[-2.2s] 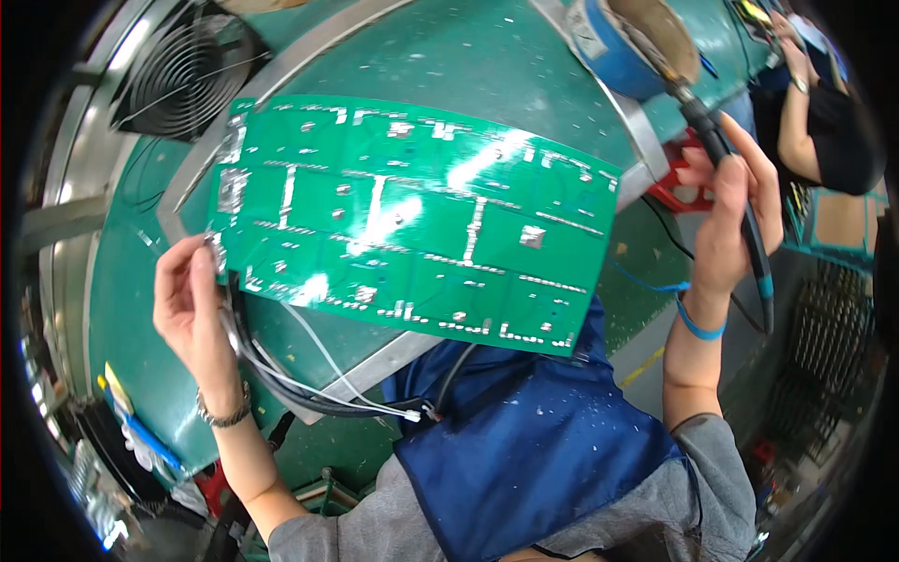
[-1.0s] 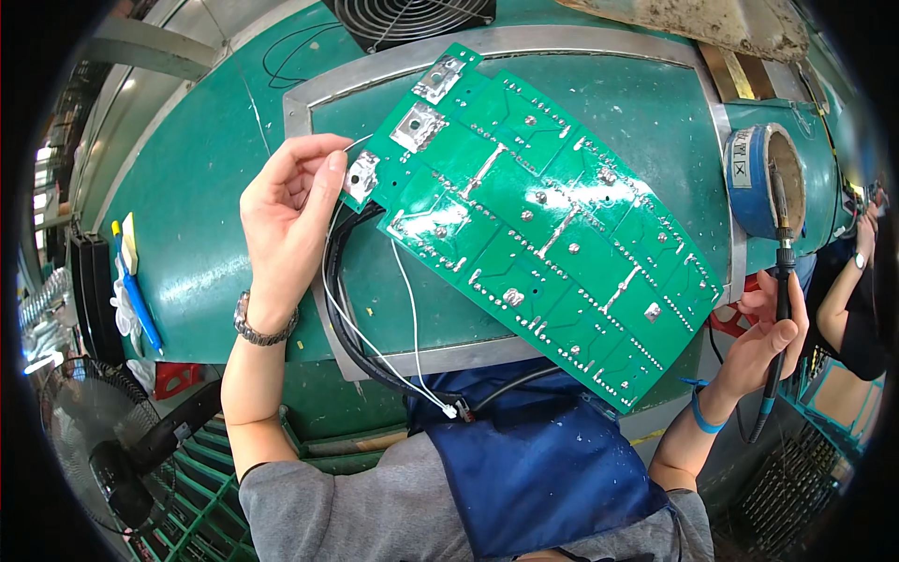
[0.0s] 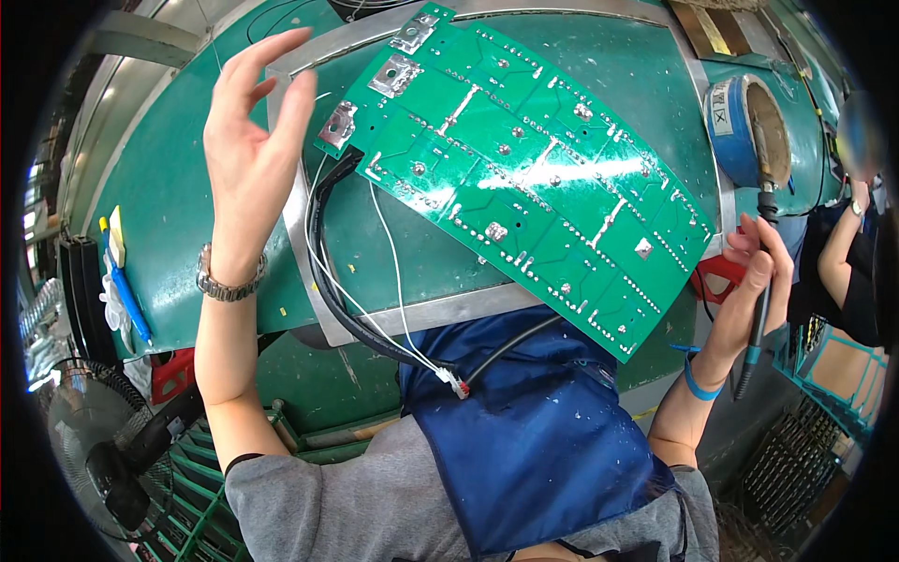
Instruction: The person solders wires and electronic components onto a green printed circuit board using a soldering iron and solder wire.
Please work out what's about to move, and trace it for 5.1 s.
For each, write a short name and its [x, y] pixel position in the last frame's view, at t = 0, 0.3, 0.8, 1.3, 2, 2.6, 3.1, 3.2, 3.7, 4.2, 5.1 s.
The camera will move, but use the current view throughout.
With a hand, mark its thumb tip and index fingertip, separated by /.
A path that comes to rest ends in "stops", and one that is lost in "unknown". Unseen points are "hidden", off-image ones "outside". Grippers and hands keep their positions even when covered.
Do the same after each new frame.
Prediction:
green printed circuit board with components and cables: [523, 171] [521, 171] [510, 175] [528, 141] [526, 204] [514, 209] [532, 219] [533, 219] [535, 214] [542, 221] [551, 225]
black soldering iron with teal band: [766, 232] [727, 222] [719, 217] [778, 217] [742, 238] [758, 240] stops
left hand: [307, 75]/[297, 31] [398, 36]/[397, 19] [382, 41]/[387, 32] [247, 26]/outside [313, 243]/[289, 214] [301, 318]/[253, 208] [488, 218]/[489, 200] [490, 204]/[487, 191] [517, 210]/[494, 206] [552, 202]/[534, 196] [550, 304]/[628, 203]
right hand: [763, 249]/[762, 217] [699, 234]/[721, 210] [685, 232]/[715, 199] [733, 197]/[776, 164] [681, 258]/[732, 237] [710, 283]/[748, 242] [712, 286]/[751, 245] [713, 287]/[752, 246] [713, 288]/[753, 237] [707, 292]/[751, 239] [704, 288]/[752, 234]

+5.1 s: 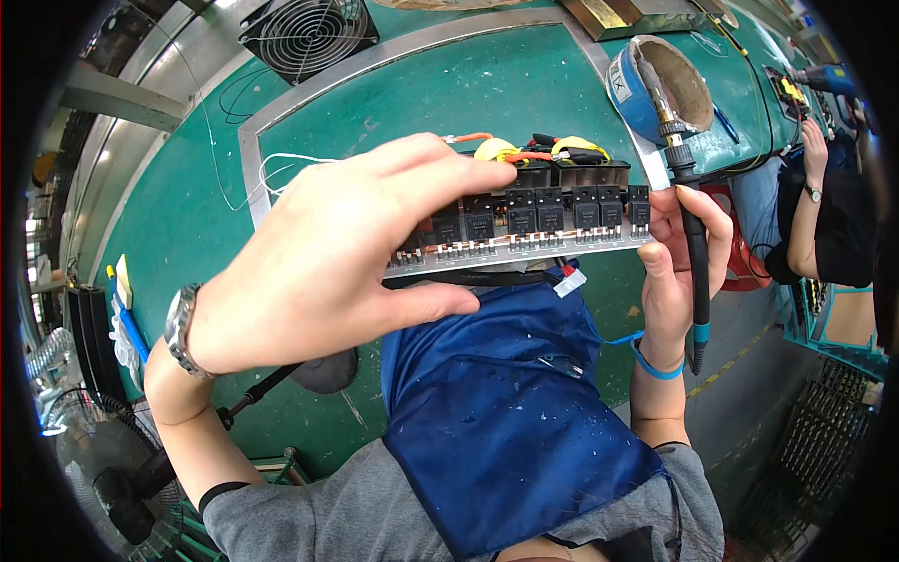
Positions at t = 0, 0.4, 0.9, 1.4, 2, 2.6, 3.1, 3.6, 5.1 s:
black soldering iron with teal band: [685, 185] [689, 184] [771, 249] [670, 383] [672, 380] [641, 369] [634, 368] [627, 370] [721, 172]
left hand: [455, 282]/[503, 176] [450, 276]/[493, 168] [456, 288]/[494, 167] [453, 293]/[498, 195] [459, 288]/[505, 188] [449, 293]/[494, 198] [454, 292]/[493, 193] unknown
right hand: [638, 250]/[684, 185] [628, 252]/[679, 179] [786, 325]/[797, 249] [671, 437]/[687, 407] [669, 425]/[686, 400] [639, 388]/[637, 391] [637, 386]/[630, 390] [632, 385]/[624, 392] [714, 164]/[725, 142]

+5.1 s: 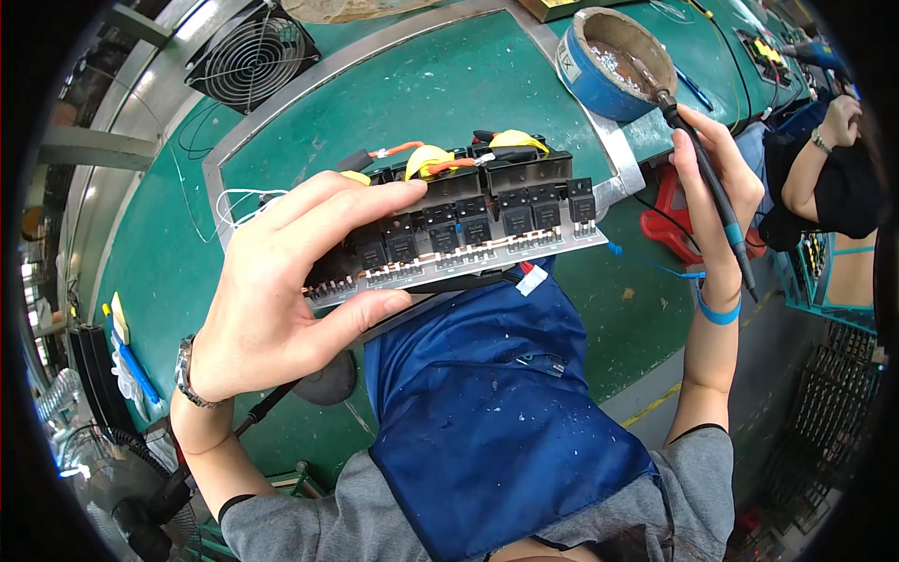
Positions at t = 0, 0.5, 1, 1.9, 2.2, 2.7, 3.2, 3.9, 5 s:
green printed circuit board with components and cables: [416, 233] [429, 233] [406, 235] [356, 240] [355, 242] [376, 229] [367, 178] [395, 187] [380, 176]
black soldering iron with teal band: [691, 143] [667, 174] [630, 163] [648, 152] [644, 158] [635, 151] [634, 39] [595, 97] [666, 141]
left hand: [396, 307]/[410, 192] [404, 314]/[406, 194] [283, 285]/[276, 141] [269, 341]/[251, 247] [263, 322]/[238, 254] [254, 293]/[239, 253] [207, 227]/[217, 215] [244, 187]/[262, 200] [207, 254]/[217, 235]
right hand: [682, 135]/[691, 110] [638, 229]/[649, 174] [578, 246]/[621, 169] [626, 228]/[658, 155] [619, 231]/[652, 157] [605, 218]/[634, 147] [597, 66]/[623, 33] [586, 120]/[584, 97] [653, 162]/[655, 134]

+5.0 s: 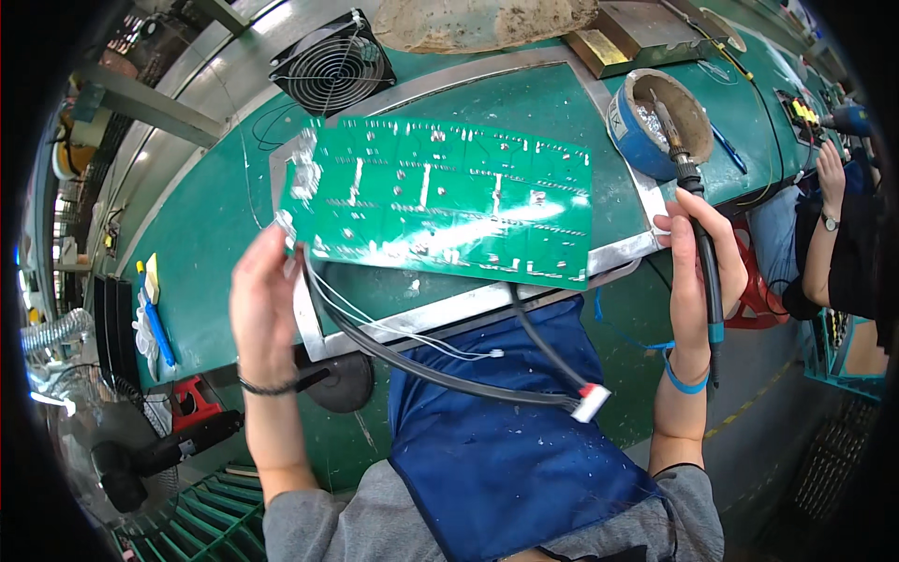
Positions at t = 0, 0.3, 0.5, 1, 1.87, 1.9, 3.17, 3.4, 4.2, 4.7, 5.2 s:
green printed circuit board with components and cables: [438, 200] [271, 142] [388, 163] [365, 210] [362, 271] [358, 266] [395, 310] [393, 308] [409, 307] [404, 307] [396, 311]
black soldering iron with teal band: [694, 200] [723, 230] [739, 222] [642, 162] [603, 184] [605, 179] [631, 159] [625, 158] [633, 159] [631, 158] [625, 166]
left hand: [266, 235]/[278, 220] [164, 21]/[195, 7] [466, 74]/[449, 61] [567, 242]/[563, 225] [285, 212]/[331, 191] [264, 215]/[321, 187] [298, 245]/[323, 254] [293, 241]/[319, 249] [310, 238]/[333, 253] [305, 239]/[334, 251] [299, 239]/[331, 250]
right hand: [681, 218]/[685, 193] [712, 253]/[715, 224] [730, 250]/[732, 215] [659, 210]/[643, 164] [633, 248]/[601, 184] [636, 243]/[602, 180] [684, 204]/[638, 148] [682, 203]/[633, 149] [681, 211]/[637, 159] [683, 209]/[636, 156] [677, 211]/[629, 159]

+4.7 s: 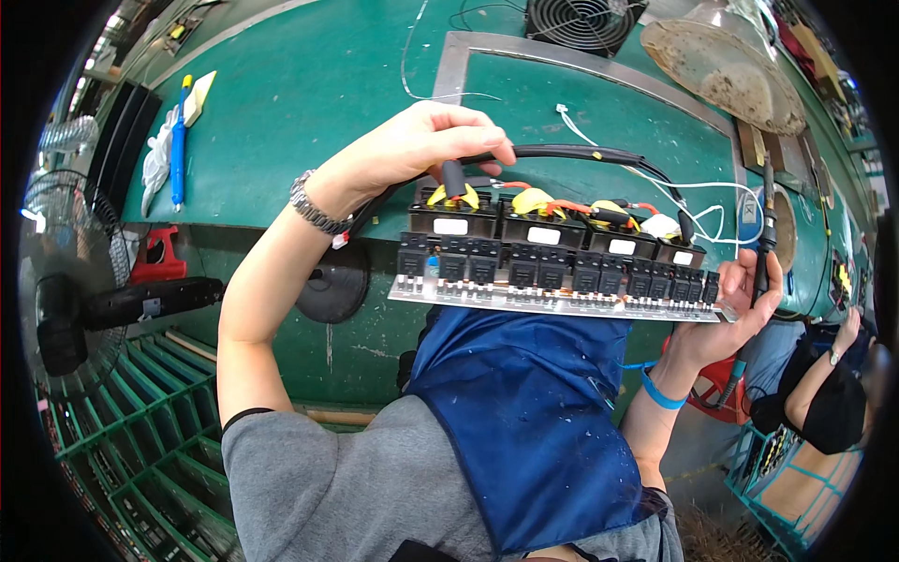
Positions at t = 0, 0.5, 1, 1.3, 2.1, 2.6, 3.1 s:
green printed circuit board with components and cables: [559, 261] [560, 263] [566, 265] [580, 266] [554, 275] [560, 278] [543, 290]
black soldering iron with teal band: [766, 249] [763, 253] [759, 251] [759, 251] [758, 252] [749, 270] [781, 245]
left hand: [496, 138]/[501, 167] [494, 134]/[501, 164] [481, 133]/[489, 157] [480, 132]/[484, 156] [578, 245]/[581, 202] [582, 280]/[586, 231] [534, 295]/[535, 219]
right hand: [781, 302]/[766, 249] [780, 301]/[765, 249] [775, 296]/[761, 248] [772, 296]/[758, 248] [766, 309]/[753, 260] [756, 316]/[747, 270] [779, 309]/[770, 256]

